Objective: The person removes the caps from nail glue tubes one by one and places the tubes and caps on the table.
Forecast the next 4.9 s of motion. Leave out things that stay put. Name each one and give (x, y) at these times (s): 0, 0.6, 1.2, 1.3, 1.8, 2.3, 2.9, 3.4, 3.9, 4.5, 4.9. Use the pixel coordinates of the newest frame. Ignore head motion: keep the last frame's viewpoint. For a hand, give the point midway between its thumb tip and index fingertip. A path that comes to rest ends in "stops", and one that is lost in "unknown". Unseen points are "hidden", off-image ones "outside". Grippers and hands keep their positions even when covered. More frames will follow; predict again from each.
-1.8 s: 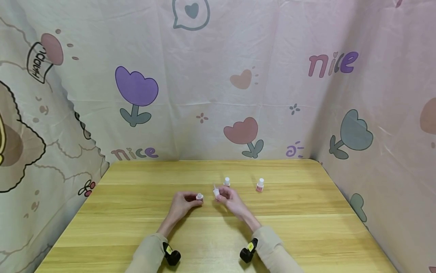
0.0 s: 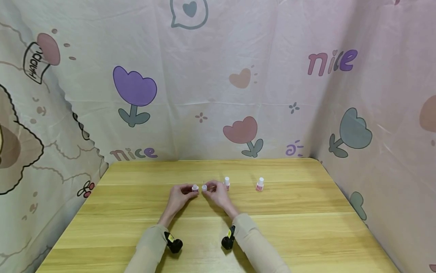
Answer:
left hand: (192, 192) (192, 190) (192, 190) (192, 190) (191, 189) (189, 188) (187, 189) (187, 189) (193, 192) (205, 193) (212, 193)
right hand: (199, 192) (198, 191) (199, 191) (199, 191) (199, 191) (200, 191) (204, 192) (210, 193) (220, 194) (233, 194) (238, 193)

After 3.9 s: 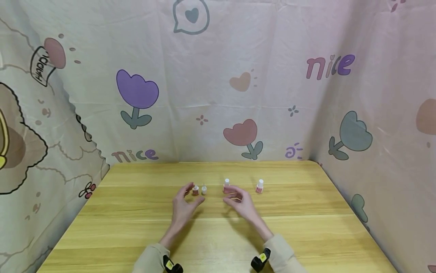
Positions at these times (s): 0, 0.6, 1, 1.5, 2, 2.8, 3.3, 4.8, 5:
small pink nail glue bottle with white cap: (226, 185) (226, 185) (226, 185) (226, 185) (226, 185) (228, 187) (229, 188) (227, 195) (225, 196)
left hand: (193, 193) (205, 194) (212, 194) (218, 191) (221, 189) (224, 190) (225, 190) (223, 196) (222, 198)
right hand: (220, 195) (233, 195) (238, 194) stops

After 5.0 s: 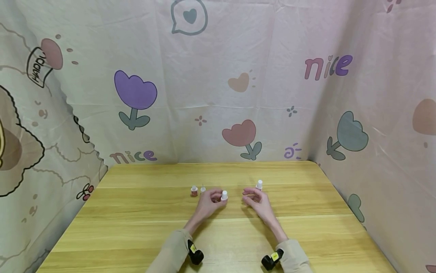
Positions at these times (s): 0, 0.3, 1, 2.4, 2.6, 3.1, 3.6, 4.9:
left hand: (221, 199) (220, 202) (220, 206) (220, 210) stops
right hand: (240, 196) (238, 197) (235, 198) (219, 203) stops

